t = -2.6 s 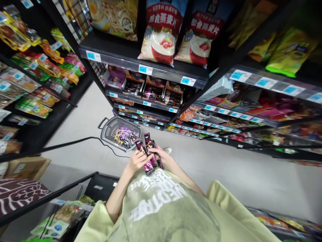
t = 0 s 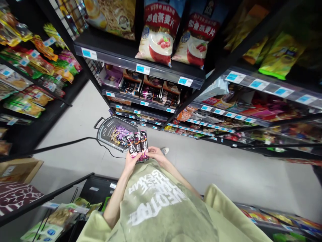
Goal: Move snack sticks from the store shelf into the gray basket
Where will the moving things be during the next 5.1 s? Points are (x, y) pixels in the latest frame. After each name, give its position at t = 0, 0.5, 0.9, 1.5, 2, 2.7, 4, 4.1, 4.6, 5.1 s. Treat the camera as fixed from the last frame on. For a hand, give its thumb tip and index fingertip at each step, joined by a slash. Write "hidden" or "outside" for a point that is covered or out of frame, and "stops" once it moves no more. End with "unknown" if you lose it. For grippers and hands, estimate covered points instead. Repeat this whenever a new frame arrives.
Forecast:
black and pink snack bar: (144, 145) (143, 143) (144, 145) (147, 144) (166, 122) (160, 93) (147, 94) (147, 93) hidden hidden
black and pink snack bar: (138, 145) (137, 146) (139, 144) (141, 143) (136, 141) (132, 113) (134, 112) (134, 112) (138, 108) (160, 91)
black and pink snack bar: (132, 147) (131, 148) (135, 146) (135, 147) (129, 144) (126, 116) (127, 114) (128, 114) (127, 113) (125, 116)
left hand: (142, 153)/(138, 148) (141, 153)/(136, 152) (143, 155)/(139, 154) (143, 154)/(140, 149) (136, 148)/(135, 145) (133, 119)/(131, 119) unknown
right hand: (146, 154)/(146, 150) (143, 154)/(144, 151) (143, 155)/(142, 154) (147, 144)/(148, 145) (166, 125)/(167, 125) (164, 87)/(162, 92) (145, 91)/(145, 91) (145, 90)/(145, 90) (137, 103)/(137, 103) (158, 87)/(158, 91)

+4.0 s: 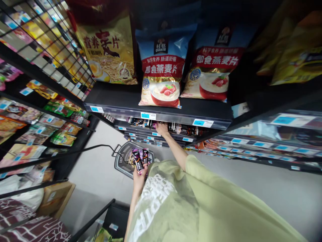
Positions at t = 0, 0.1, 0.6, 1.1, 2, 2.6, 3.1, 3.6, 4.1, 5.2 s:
black and pink snack bar: (146, 158) (146, 158) (149, 155) (173, 129) (168, 127) (166, 126) (164, 127) (164, 127) hidden hidden
right hand: (156, 124)/(157, 123) (156, 125)/(157, 123) (147, 150)/(148, 147) (170, 126)/(170, 127) unknown

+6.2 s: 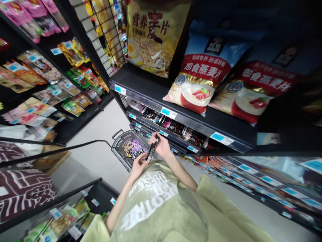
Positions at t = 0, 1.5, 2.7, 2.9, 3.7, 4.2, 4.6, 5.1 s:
black and pink snack bar: (151, 150) (150, 147) (149, 153) (154, 145) (175, 126) (172, 124) (169, 125) hidden
left hand: (149, 160)/(148, 153) (144, 154)/(145, 151) (143, 157)/(143, 154) (142, 156)/(142, 154) (139, 157)/(140, 156) (139, 161)/(141, 160) (131, 171)/(133, 170) (116, 176)/(120, 176)
right hand: (155, 136)/(156, 136) (155, 136)/(152, 141) (154, 153)/(151, 151) (158, 146)/(156, 144) (174, 121)/(174, 121) (172, 121)/(171, 121) (170, 121)/(171, 119) (137, 146)/(138, 144)

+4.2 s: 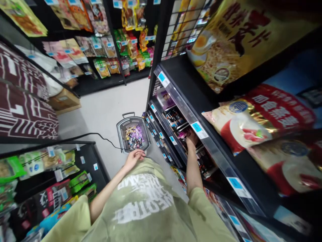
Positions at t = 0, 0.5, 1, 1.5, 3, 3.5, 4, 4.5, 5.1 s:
bunch of purple snack sticks: hidden hidden hidden hidden (128, 133) (118, 135) (104, 139) (103, 130) (104, 140)
left hand: (143, 153)/(144, 152) (130, 156)/(132, 156) (113, 151)/(115, 152) (117, 155)/(113, 154) unknown
right hand: (189, 133)/(188, 131) (188, 132)/(189, 130) (144, 136)/(145, 134) (136, 135)/(141, 131) (125, 134)/(125, 135) unknown

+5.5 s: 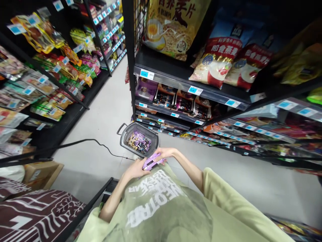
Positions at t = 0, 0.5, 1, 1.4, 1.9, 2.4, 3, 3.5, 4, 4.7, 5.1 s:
bunch of purple snack sticks: (152, 161) (148, 159) (146, 164) (147, 153) (147, 154) (149, 155) (149, 156) (149, 155) (149, 150) (156, 97) (146, 95)
left hand: (149, 173)/(148, 163) (150, 168)/(149, 161) (150, 159)/(149, 156) (149, 155)/(148, 153) (147, 154)/(150, 153) (148, 155)/(150, 155) (145, 153)/(150, 153) (150, 156)/(148, 153) (151, 156)/(148, 149) (139, 144)/(138, 141) (140, 154)/(141, 152)
right hand: (154, 163)/(153, 163) (154, 159)/(145, 152) (151, 155)/(144, 154) (150, 149)/(146, 141) (151, 149)/(148, 150) (153, 151)/(150, 149) (150, 155)/(151, 149) (151, 153)/(151, 149) (150, 144)/(147, 145) (152, 91)/(154, 89) (141, 93)/(142, 92)

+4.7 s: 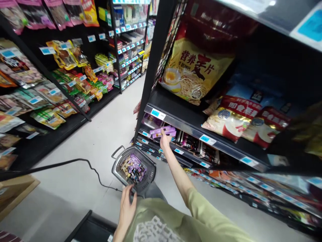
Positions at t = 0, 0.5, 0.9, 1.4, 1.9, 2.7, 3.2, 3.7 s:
bunch of purple snack sticks: (164, 132) (153, 124) stops
bunch of purple snack sticks: hidden hidden hidden hidden hidden (139, 162) (138, 162) (142, 169)
left hand: (135, 193)/(134, 186) (133, 204)/(135, 200) (135, 202)/(136, 198) (134, 212)/(135, 210) unknown
right hand: (161, 129)/(163, 126) (149, 124)/(149, 123) (156, 124)/(156, 123) (145, 143)/(145, 143) (142, 171)/(143, 166) (137, 167)/(137, 161) (140, 166)/(140, 165) (142, 176)/(142, 175)

